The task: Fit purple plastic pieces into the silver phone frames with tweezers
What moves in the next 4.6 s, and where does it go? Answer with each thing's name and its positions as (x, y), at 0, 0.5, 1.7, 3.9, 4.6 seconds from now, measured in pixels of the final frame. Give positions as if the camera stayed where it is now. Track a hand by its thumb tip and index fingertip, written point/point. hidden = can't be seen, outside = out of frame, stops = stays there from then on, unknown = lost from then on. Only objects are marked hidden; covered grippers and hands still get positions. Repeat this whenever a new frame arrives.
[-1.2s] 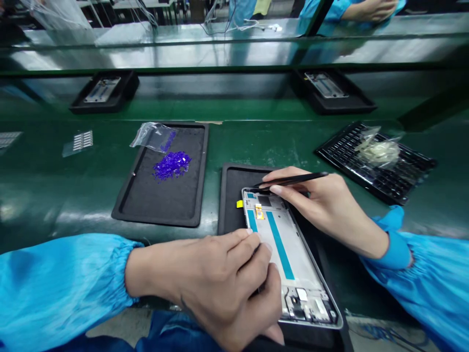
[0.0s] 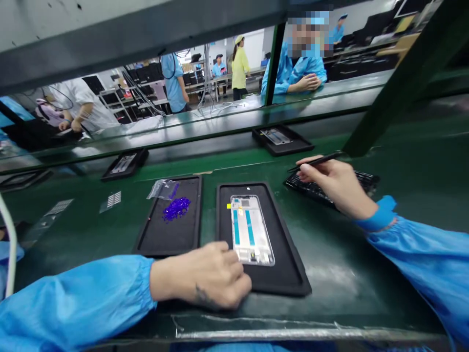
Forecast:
black tweezers: (315, 162) (304, 166) (362, 153) hidden (254, 174)
silver phone frame: (251, 229) (223, 153) (197, 149) stops
black foam tray: (256, 237) (225, 154) (198, 151) stops
silver phone frame: (277, 136) (277, 136) (268, 153) (240, 259) (240, 259)
black foam tray: (281, 140) (281, 140) (276, 159) (244, 266) (244, 266)
left hand: (242, 282)/(232, 280) (221, 172)/(219, 167) (257, 174)/(257, 170) (179, 208)/(180, 212) (209, 208)/(210, 208)
right hand: (298, 165)/(297, 166) (293, 171)/(290, 173) (336, 153)/(332, 150) unknown

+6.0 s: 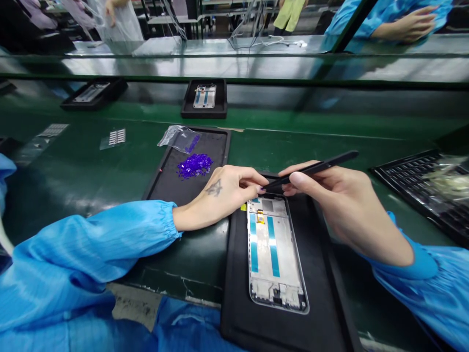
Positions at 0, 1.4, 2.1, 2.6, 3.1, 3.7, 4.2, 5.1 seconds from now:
black tweezers: (311, 170) (303, 168) (297, 176) (309, 173) (300, 176) stops
silver phone frame: (274, 251) (297, 249) (302, 256) stops
left hand: (261, 187)/(271, 185) (285, 300)/(292, 272) (288, 287)/(298, 272) (287, 289)/(293, 274) (284, 284)/(290, 270) (282, 286)/(294, 275) (279, 286)/(291, 279) (287, 288)/(292, 272)
right hand: (286, 172)/(281, 175) (287, 171)/(283, 175) (277, 183)/(271, 184) (286, 180)/(277, 180) (278, 180)/(272, 186) (277, 179)/(273, 182) stops

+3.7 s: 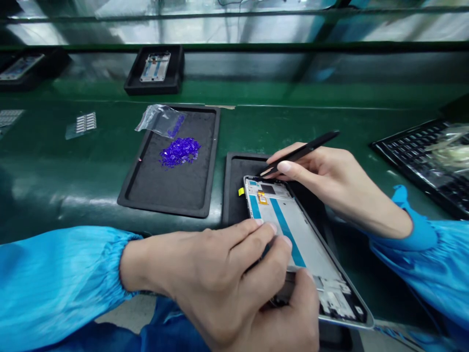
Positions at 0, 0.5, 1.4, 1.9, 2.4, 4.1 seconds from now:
black tweezers: (298, 154) (299, 154) (299, 153) (300, 160) (308, 155) outside
silver phone frame: (300, 247) (300, 247) (299, 247) (296, 247) (289, 248) (258, 78)
black foam tray: (286, 247) (286, 247) (286, 247) (286, 247) (286, 247) (264, 81)
left hand: (279, 281)/(293, 270) (276, 281)/(289, 273) (284, 282)/(290, 265) (283, 286)/(293, 270) (279, 316)/(294, 279) (254, 105)/(246, 101)
right hand: (273, 162)/(269, 165) (274, 161)/(268, 164) (273, 161)/(267, 164) (275, 169)/(266, 169) (282, 165)/(273, 166) (442, 180)/(368, 172)

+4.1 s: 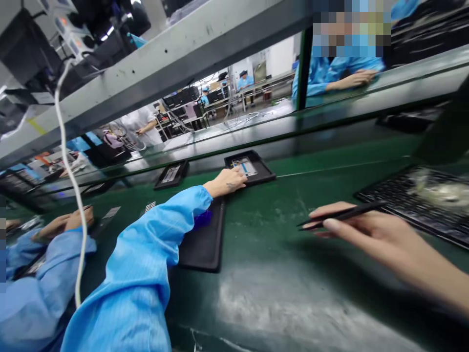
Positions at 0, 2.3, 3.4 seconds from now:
black tweezers: (343, 213) hidden (435, 240)
silver phone frame: (246, 167) (205, 167) (205, 167)
black foam tray: (249, 169) (207, 169) (207, 169)
silver phone frame: hidden (452, 141) (264, 254)
black foam tray with white tape: hidden (439, 142) (273, 284)
left hand: (244, 185)/(239, 182) (407, 164)/(407, 157) (235, 330)/(239, 329)
right hand: (319, 220)/(308, 222) outside (375, 231)/(359, 218)

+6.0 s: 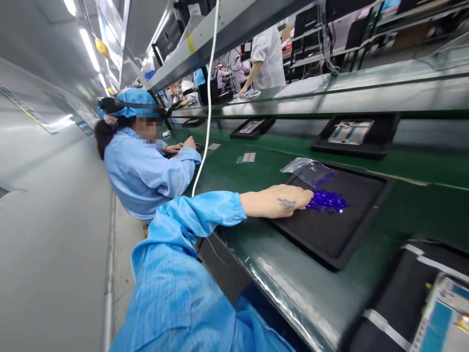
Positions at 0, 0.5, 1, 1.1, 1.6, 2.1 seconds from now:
left hand: (296, 206)/(303, 212) outside outside outside outside outside

